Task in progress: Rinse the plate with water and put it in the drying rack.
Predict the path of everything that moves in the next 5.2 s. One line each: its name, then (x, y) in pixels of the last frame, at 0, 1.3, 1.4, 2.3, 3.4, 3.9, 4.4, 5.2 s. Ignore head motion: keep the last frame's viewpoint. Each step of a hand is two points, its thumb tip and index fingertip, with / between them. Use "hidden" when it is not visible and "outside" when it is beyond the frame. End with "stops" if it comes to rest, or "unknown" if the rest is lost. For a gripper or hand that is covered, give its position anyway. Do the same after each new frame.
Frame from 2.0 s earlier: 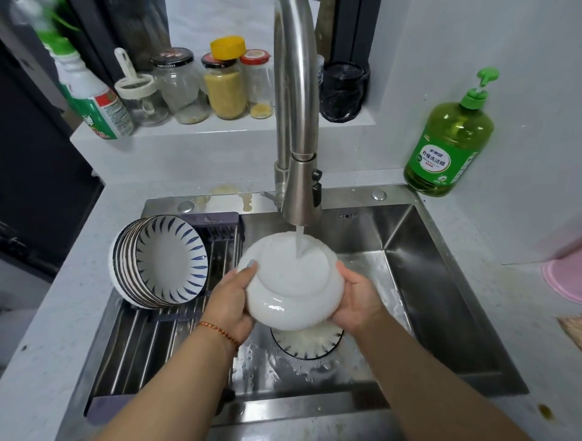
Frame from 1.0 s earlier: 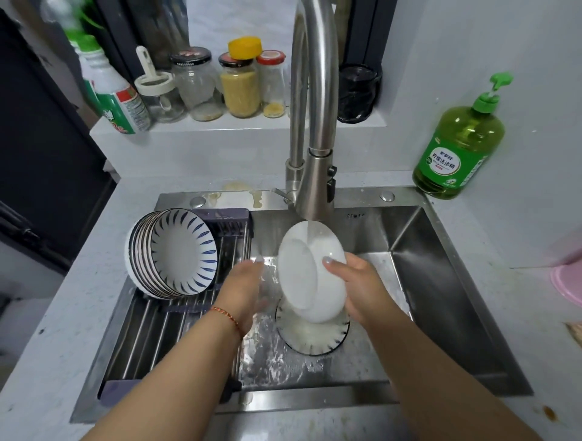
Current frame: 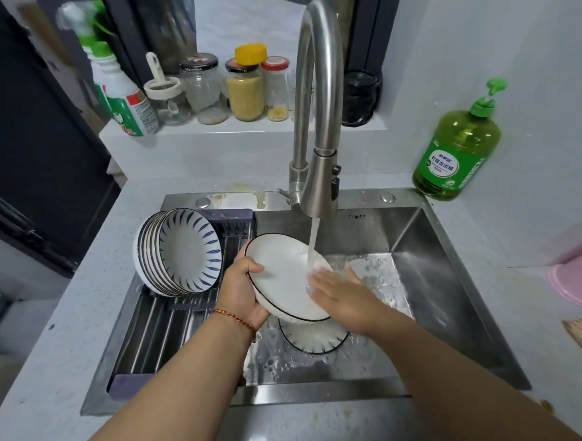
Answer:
white black-rimmed deep plate: (289, 277) (196, 245) stops
blue-patterned white plate: (313, 333) (313, 333) (313, 333) (313, 333) (314, 316) (321, 308) (306, 293) (297, 295)
right hand: (309, 287)/(305, 269) (180, 239)/(194, 257) (174, 239)/(185, 258) (283, 294)/(276, 307) (345, 332)/(344, 341) (352, 321)/(347, 322) (348, 324)/(351, 313) (313, 311)/(316, 282)

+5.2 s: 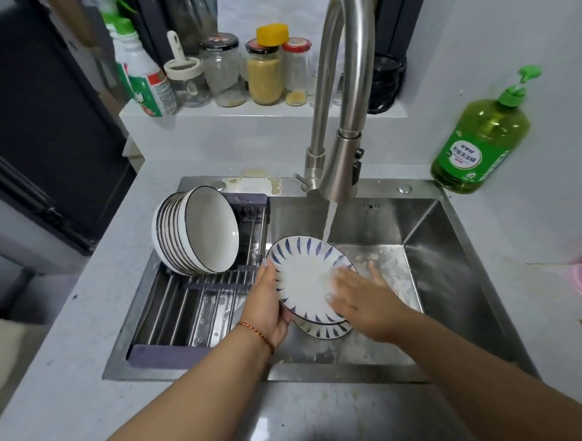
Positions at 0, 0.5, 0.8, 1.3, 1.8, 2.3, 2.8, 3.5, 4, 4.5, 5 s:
blue-patterned white plate: (310, 279) (321, 281) (316, 272) (335, 240) (336, 257) (333, 235) (300, 236) (302, 239) (347, 251) (324, 259) (311, 256)
left hand: (274, 255)/(289, 252) (282, 257)/(304, 253) (286, 244)/(299, 247) (346, 252)/(338, 236) (312, 212)/(315, 225) (300, 220)/(297, 230) (297, 227)/(293, 223) (296, 252)/(294, 241) (300, 225)/(312, 241) (287, 227)/(316, 238) (275, 226)/(304, 229)
right hand: (326, 294)/(329, 268) (310, 269)/(303, 247) (329, 317)/(318, 287) (337, 261)/(335, 272) (341, 264)/(331, 259) (368, 237)/(349, 230) (334, 229)/(310, 228) (329, 209)/(327, 217) (381, 239)/(361, 226) (304, 293)/(293, 274) (327, 263)/(325, 246)

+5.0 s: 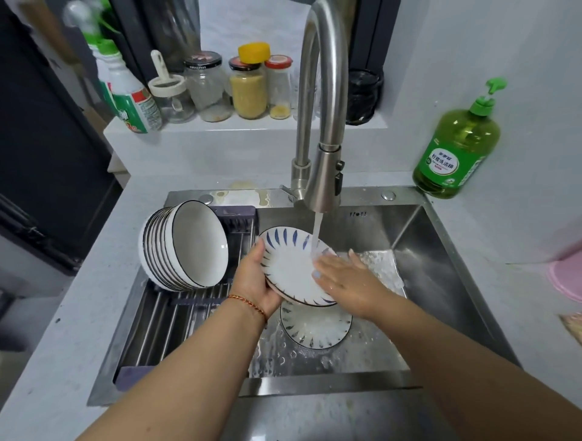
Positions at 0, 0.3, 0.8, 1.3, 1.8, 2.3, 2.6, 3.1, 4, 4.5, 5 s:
blue-patterned white plate: (299, 266) (302, 267) (299, 288) (239, 240) (199, 238) (198, 239) (203, 242) stops
blue-patterned white plate: (316, 322) (316, 322) (316, 322) (316, 322) (316, 322) (316, 322) (316, 322) (316, 322) (316, 322) (303, 284) (305, 282)
left hand: (263, 238)/(292, 240) (272, 226)/(291, 237) (240, 249)/(254, 257) (145, 235)/(170, 224) (133, 222)/(165, 219) (137, 225)/(165, 219) (146, 224)/(163, 217) (258, 293)/(258, 284) (269, 327)/(264, 329) stops
right hand: (315, 272)/(313, 255) (310, 305)/(304, 292) (306, 292)/(299, 290) (231, 249)/(231, 265) (183, 243)/(199, 259) (176, 243)/(187, 264) (180, 252)/(188, 248) (303, 291)/(312, 307) (343, 332)/(343, 331) (339, 341)/(340, 342) (346, 308)/(348, 312)

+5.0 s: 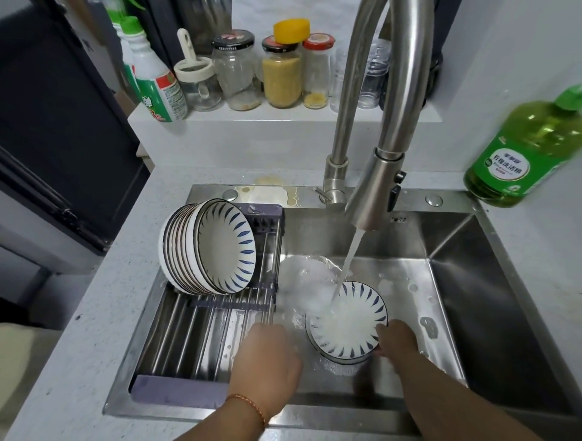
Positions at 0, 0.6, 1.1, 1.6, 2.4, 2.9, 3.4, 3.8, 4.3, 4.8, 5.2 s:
blue-patterned white plate: (346, 320) (334, 300) (353, 316) (358, 303) (353, 301) (364, 304) (357, 296) (354, 296) (387, 290) (390, 304) (374, 289)
left hand: (294, 350)/(287, 351) (294, 349)/(286, 351) (286, 316)/(288, 312) (307, 284)/(329, 284) (304, 278)/(333, 280) (309, 280)/(339, 280) (306, 278)/(331, 283) (307, 272)/(332, 274) (358, 269)/(366, 275) (357, 247)/(368, 256) (321, 248)/(332, 252)
right hand: (377, 324)/(378, 328) (364, 326)/(363, 306) (399, 337)/(379, 313) (395, 308)/(403, 270) (349, 308)/(359, 276) (319, 292)/(316, 265) (318, 321)/(304, 292) (373, 325)/(361, 290) (383, 322)/(368, 306) (377, 305)/(374, 308) (397, 291)/(381, 280)

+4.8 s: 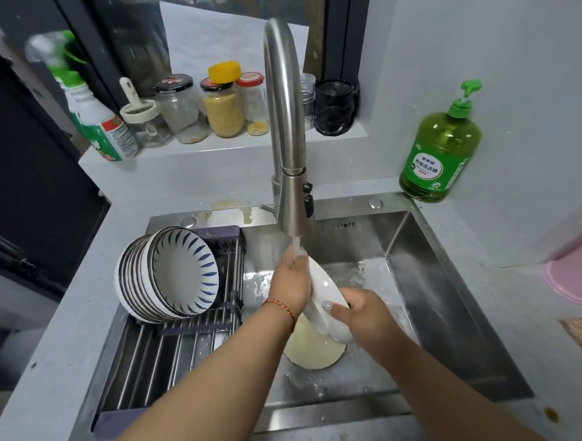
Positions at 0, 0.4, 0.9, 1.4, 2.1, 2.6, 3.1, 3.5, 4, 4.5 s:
blue-patterned white plate: (324, 298) (314, 288) (306, 287) (279, 279) (290, 318) (292, 290) (338, 277) (310, 290) (306, 288) (281, 286)
left hand: (301, 254)/(311, 260) (272, 260)/(284, 262) (271, 272)/(287, 270) (266, 270)/(271, 270) (276, 314)/(275, 298) (264, 265)/(268, 267) (304, 280)/(303, 278) (273, 247)/(307, 263) (262, 257)/(296, 263) (245, 260)/(260, 253)
right hand: (320, 302)/(320, 306) (334, 286)/(323, 280) (345, 262)/(323, 259) (295, 301)/(311, 261) (258, 252)/(264, 270) (328, 255)/(304, 265) (365, 257)/(350, 258) (296, 320)/(293, 308) (270, 296)/(259, 270) (302, 335)/(293, 300)

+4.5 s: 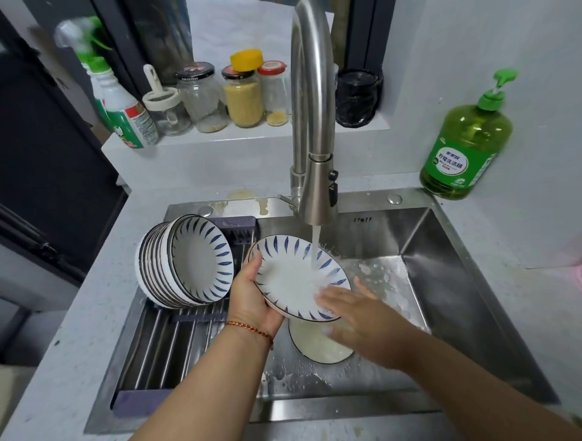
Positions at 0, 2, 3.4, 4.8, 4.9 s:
blue-patterned white plate: (298, 277) (194, 254) (206, 257) stops
cream black-rimmed plate: (319, 338) (319, 338) (319, 338) (310, 292) (313, 287)
left hand: (265, 249)/(278, 243) (134, 239)/(157, 237) (283, 362)/(276, 340) (282, 372)/(273, 363) (282, 372)/(274, 363)
right hand: (320, 326)/(310, 291) (180, 257)/(192, 278) (356, 338)/(355, 342) (337, 333)/(327, 321) (341, 325)/(334, 307)

